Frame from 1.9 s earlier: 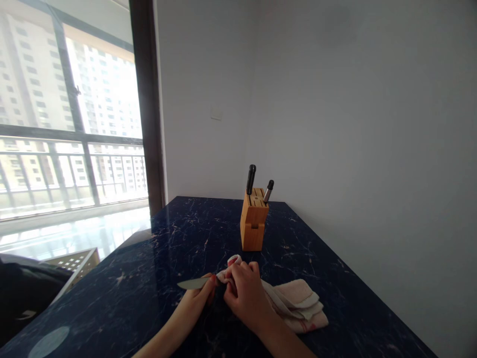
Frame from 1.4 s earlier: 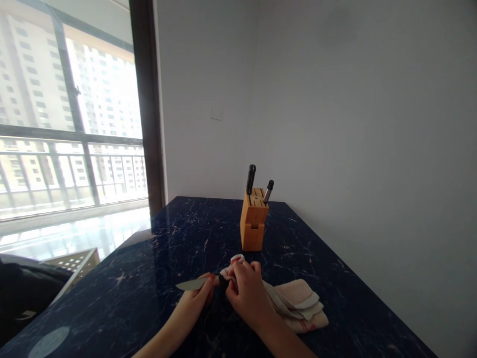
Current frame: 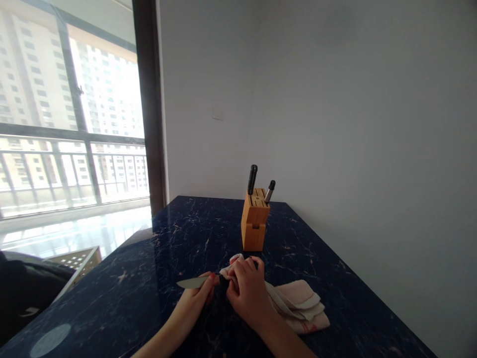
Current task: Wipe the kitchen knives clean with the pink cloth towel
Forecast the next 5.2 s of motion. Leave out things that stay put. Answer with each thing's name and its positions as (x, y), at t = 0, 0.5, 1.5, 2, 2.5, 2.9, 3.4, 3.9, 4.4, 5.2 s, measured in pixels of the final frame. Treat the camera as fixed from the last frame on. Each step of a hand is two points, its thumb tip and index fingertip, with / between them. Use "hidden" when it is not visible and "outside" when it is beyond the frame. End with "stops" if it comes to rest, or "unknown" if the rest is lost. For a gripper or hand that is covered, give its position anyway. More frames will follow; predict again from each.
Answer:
small black-handled knife: (209, 278) (212, 281) (177, 260) (206, 268) (271, 211) (281, 188) (257, 187) (258, 195) stops
larger knife with steel and black handle: (269, 195) (269, 195) (269, 195) (269, 195) (269, 195) (269, 195) (268, 195) (267, 195) (321, 131) (208, 272)
pink cloth towel: (285, 301) (284, 301) (284, 300) (257, 298) stops
left hand: (215, 274)/(212, 292) (219, 277)/(222, 287) (177, 253)/(174, 277) (201, 262)/(195, 282) (200, 258)/(202, 285) (195, 253)/(194, 277) (197, 255)/(197, 280) (201, 257)/(203, 282) (196, 256)/(200, 277) (211, 268)/(215, 273)
right hand: (235, 282)/(230, 278) (233, 283)/(229, 279) (234, 285)/(228, 283) (227, 273)/(232, 251) (281, 204)/(281, 201) (290, 180)/(290, 181) (255, 177)/(257, 176) (267, 181)/(269, 190) (338, 127)/(335, 125) (230, 299)/(214, 273)

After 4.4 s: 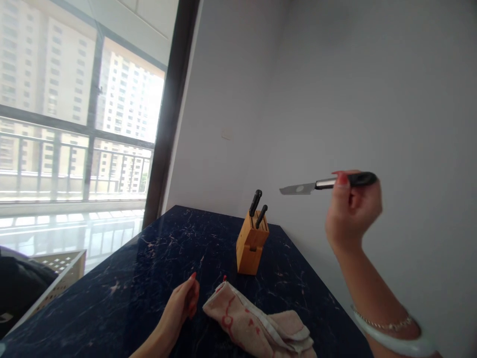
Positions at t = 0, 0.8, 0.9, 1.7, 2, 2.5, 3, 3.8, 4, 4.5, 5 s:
larger knife with steel and black handle: (325, 184) (206, 291) (198, 286) (205, 303) (212, 312) (214, 307) (213, 303) (214, 309) (210, 313) stops
pink cloth towel: (256, 324) (256, 324) (275, 330) (297, 333) (290, 331) (280, 332) (282, 333) (295, 338) (281, 332) stops
left hand: (197, 274)/(197, 296) (210, 288)/(211, 294) (207, 286)/(206, 293) (200, 315)/(196, 326) (205, 324)/(207, 330) (205, 326)/(207, 329) (199, 324)/(205, 317) (205, 320)/(207, 315) stops
right hand: (337, 184)/(335, 179) (227, 323)/(215, 294) (227, 317)/(223, 286) (251, 296)/(246, 293) (237, 302)/(234, 306) (224, 312)/(219, 314) (227, 309)/(221, 313) (248, 295)/(242, 294) (228, 311)/(222, 313) (224, 315)/(218, 317) (229, 309)/(221, 313)

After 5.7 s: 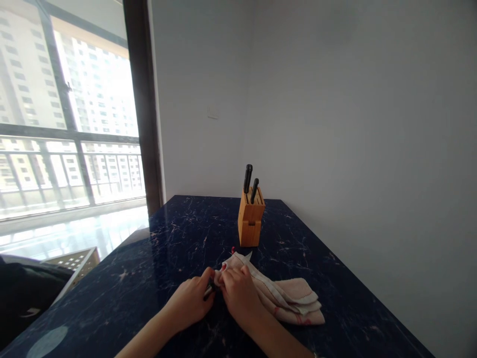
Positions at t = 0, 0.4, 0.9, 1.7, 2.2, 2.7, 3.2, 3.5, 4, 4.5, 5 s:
right hand: (226, 282)/(220, 287) (223, 288)/(217, 290) (223, 289)/(217, 291) (225, 286)/(222, 288) (225, 285)/(222, 288) (225, 286)/(221, 285) (224, 287)/(220, 283) (226, 286)/(219, 280) (225, 285)/(219, 277) (229, 274)/(224, 267) (223, 283)/(219, 287)

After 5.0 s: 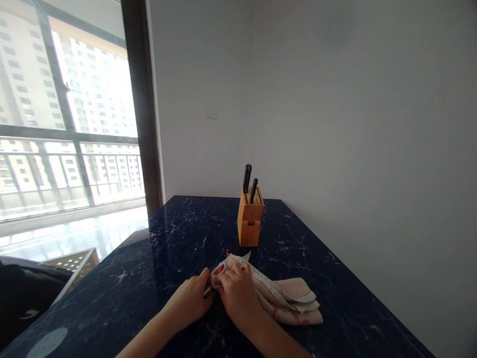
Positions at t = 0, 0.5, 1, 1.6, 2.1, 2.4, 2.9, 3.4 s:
larger knife with steel and black handle: (212, 287) (211, 287) (222, 281) (224, 282) (222, 281) (221, 281) (221, 278) (218, 282)
pink cloth towel: (271, 293) (271, 293) (291, 294) (306, 299) (304, 298) (301, 296) (308, 301) (285, 298)
right hand: (222, 283)/(218, 288) (223, 285)/(218, 290) (246, 261)/(241, 264) (258, 253)/(255, 257) (255, 258)/(249, 261) (250, 265)/(244, 267) (260, 259)/(256, 257) (230, 278)/(226, 282)

